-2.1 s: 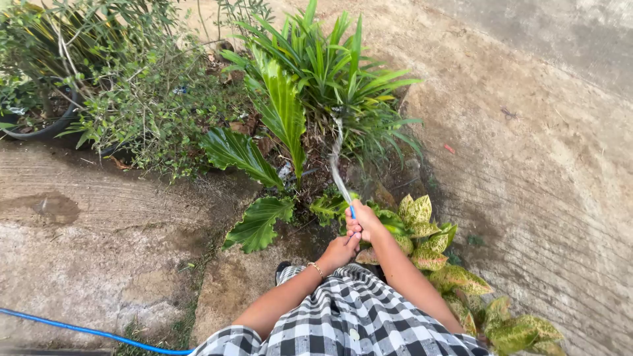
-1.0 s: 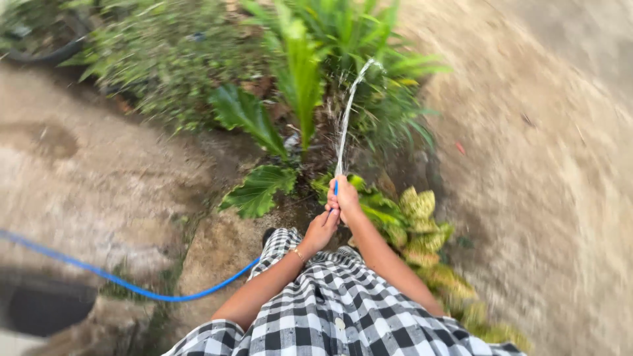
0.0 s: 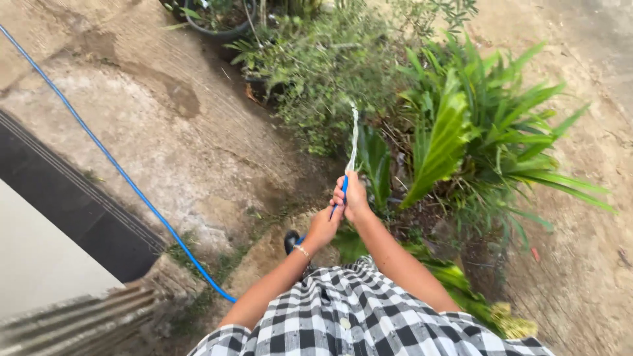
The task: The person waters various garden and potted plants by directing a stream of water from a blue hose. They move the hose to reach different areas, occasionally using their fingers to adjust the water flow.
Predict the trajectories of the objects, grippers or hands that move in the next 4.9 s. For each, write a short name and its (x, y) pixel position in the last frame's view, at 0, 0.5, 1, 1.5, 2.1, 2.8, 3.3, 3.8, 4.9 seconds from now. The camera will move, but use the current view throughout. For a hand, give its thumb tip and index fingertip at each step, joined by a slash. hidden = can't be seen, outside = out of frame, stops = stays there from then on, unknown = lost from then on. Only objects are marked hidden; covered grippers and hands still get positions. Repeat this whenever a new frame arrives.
blue garden hose: (345, 185) (318, 153) (315, 117) (333, 97) (372, 62) (346, 75) (320, 81) (328, 101) (332, 65)
left hand: (341, 206)/(340, 215) (315, 176)/(314, 188) (315, 139)/(314, 153) (337, 119)/(338, 133) (379, 81)/(380, 98) (351, 91)/(350, 108) (327, 94)/(328, 110) (327, 112)/(322, 129) (332, 85)/(330, 99)
right hand: (349, 170)/(340, 184) (321, 139)/(314, 151) (317, 104)/(312, 115) (335, 83)/(330, 96) (371, 50)/(369, 62) (345, 66)/(344, 73) (319, 73)/(317, 81) (329, 95)/(324, 101) (335, 52)/(329, 62)

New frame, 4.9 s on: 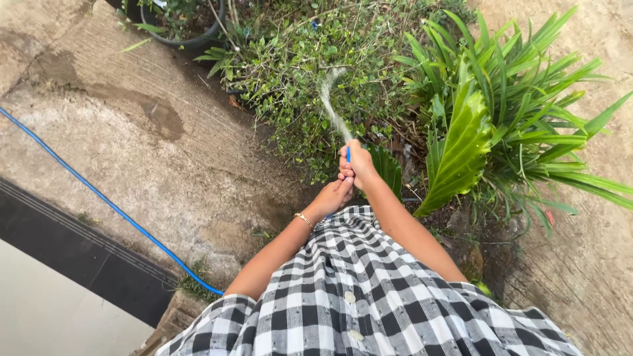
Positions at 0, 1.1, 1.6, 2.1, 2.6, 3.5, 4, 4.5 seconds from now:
blue garden hose: (348, 155) (353, 158) (342, 160) (341, 168) (351, 153) (357, 144) stops
left hand: (351, 179)/(350, 193) (351, 179)/(349, 195) (344, 181)/(340, 197) (344, 185)/(338, 202) (346, 174)/(340, 191) (356, 168)/(357, 182) stops
right hand: (351, 141)/(345, 154) (355, 147)/(349, 156) (341, 148)/(336, 159) (340, 161)/(338, 169) (356, 140)/(347, 151) (359, 128)/(352, 141) (364, 127)/(356, 138) (365, 131)/(357, 141)

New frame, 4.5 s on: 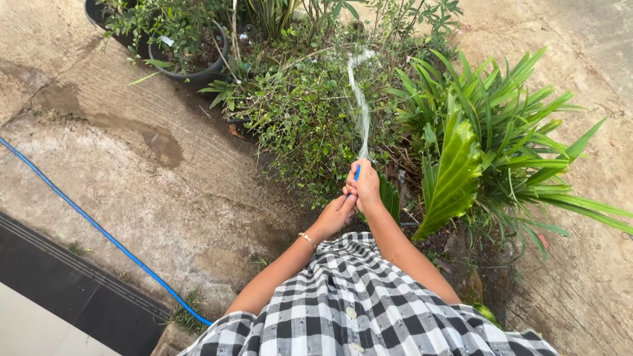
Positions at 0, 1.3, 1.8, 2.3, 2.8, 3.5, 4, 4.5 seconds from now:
blue garden hose: (357, 173) (346, 178) (337, 189) (347, 186) stops
left hand: (354, 197)/(356, 207) (351, 203)/(352, 216) (350, 209)/(349, 225) (349, 208)/(348, 222) stops
right hand: (362, 160)/(355, 169) (348, 167)/(343, 179) (334, 180)/(334, 192) (348, 175)/(343, 184) stops

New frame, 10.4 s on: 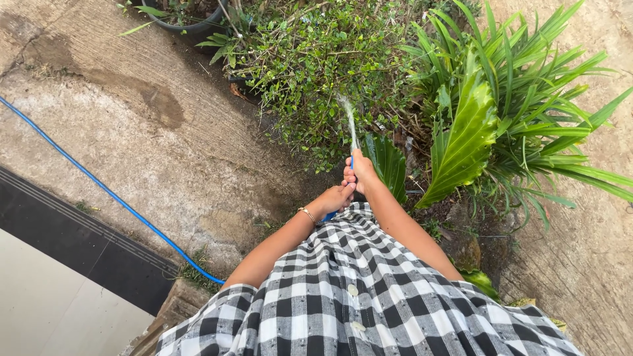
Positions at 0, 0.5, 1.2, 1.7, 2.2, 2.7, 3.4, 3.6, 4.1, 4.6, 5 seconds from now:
blue garden hose: (352, 163) (353, 164) (352, 165) (352, 159) (349, 139) (369, 104) (379, 98) (379, 97) (383, 100) (382, 111) (379, 108)
left hand: (355, 184)/(351, 200) (355, 184)/(351, 201) (355, 185)/(352, 201) (349, 178)/(349, 193) (353, 155)/(356, 169) (379, 133)/(383, 149) (383, 132)/(385, 149) (383, 131)/(385, 148) (384, 135)/(385, 151) (380, 142)/(381, 156) (378, 130)/(379, 127)
right hand: (355, 150)/(348, 162) (356, 150)/(349, 162) (355, 151)/(349, 163) (357, 141)/(346, 153) (352, 136)/(342, 136) (373, 93)/(360, 100) (385, 86)/(370, 97) (386, 84)/(372, 95) (390, 88)/(375, 99) (387, 100)/(376, 110) (385, 96)/(373, 108)

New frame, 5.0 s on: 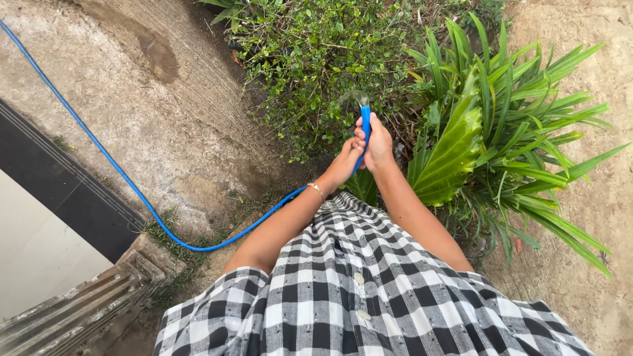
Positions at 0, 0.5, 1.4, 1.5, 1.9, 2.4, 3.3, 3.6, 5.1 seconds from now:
blue garden hose: (366, 124) (367, 99) (370, 111) (369, 112) (373, 115) (376, 122) (371, 132) (367, 133) (364, 134)
left hand: (360, 146)/(363, 141) (367, 108)/(365, 103) (368, 123)/(372, 123) (368, 130)/(371, 127) (370, 135)/(367, 131) (374, 141)/(370, 135) (372, 150)/(365, 146) (369, 150)/(362, 146) (367, 151)/(358, 147)
right hand: (374, 114)/(360, 123) (377, 100)/(364, 106) (379, 106)/(363, 114) (378, 105)/(362, 114) (386, 102)/(367, 119) (385, 105)/(372, 124) (375, 115)/(368, 137) (371, 116)/(364, 137) (367, 117)/(361, 137)

